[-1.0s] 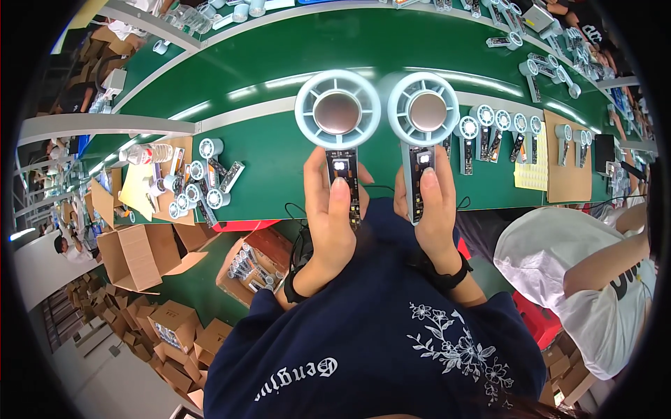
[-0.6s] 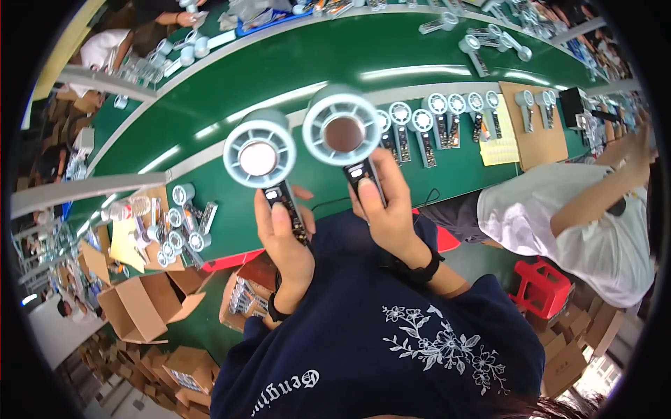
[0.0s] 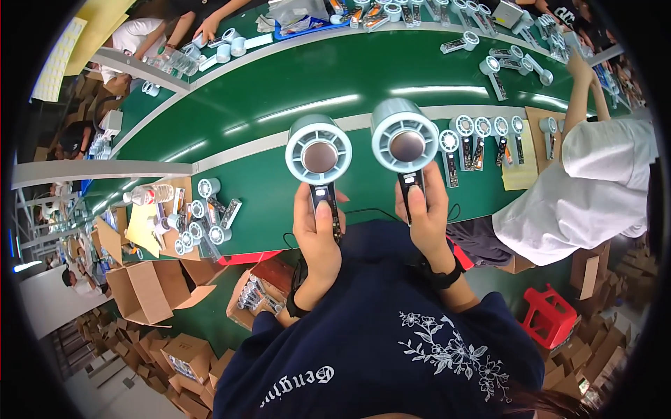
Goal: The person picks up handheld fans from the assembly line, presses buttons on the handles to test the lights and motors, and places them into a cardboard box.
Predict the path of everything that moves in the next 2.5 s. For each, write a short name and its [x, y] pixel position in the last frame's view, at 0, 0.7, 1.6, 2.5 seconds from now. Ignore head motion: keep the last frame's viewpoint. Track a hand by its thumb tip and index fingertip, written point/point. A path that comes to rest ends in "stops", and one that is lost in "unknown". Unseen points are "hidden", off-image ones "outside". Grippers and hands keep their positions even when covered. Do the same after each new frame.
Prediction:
light blue handheld fan with exposed circuit board: [321, 171] [344, 154] [400, 139] [400, 139]
light blue handheld fan with exposed circuit board: [407, 155] [424, 139] [493, 164] hidden
light blue handheld fan with open handle: [460, 43] [460, 43] [460, 43] [453, 16]
light blue handheld fan with open handle: [494, 76] [494, 76] [494, 76] [492, 38]
left hand: [320, 201]/[316, 177] [340, 177]/[337, 161] [390, 153]/[379, 162] [409, 57]/[405, 61]
right hand: [406, 188]/[405, 165] [424, 165]/[421, 151] [490, 176]/[494, 172] [475, 67]/[465, 73]

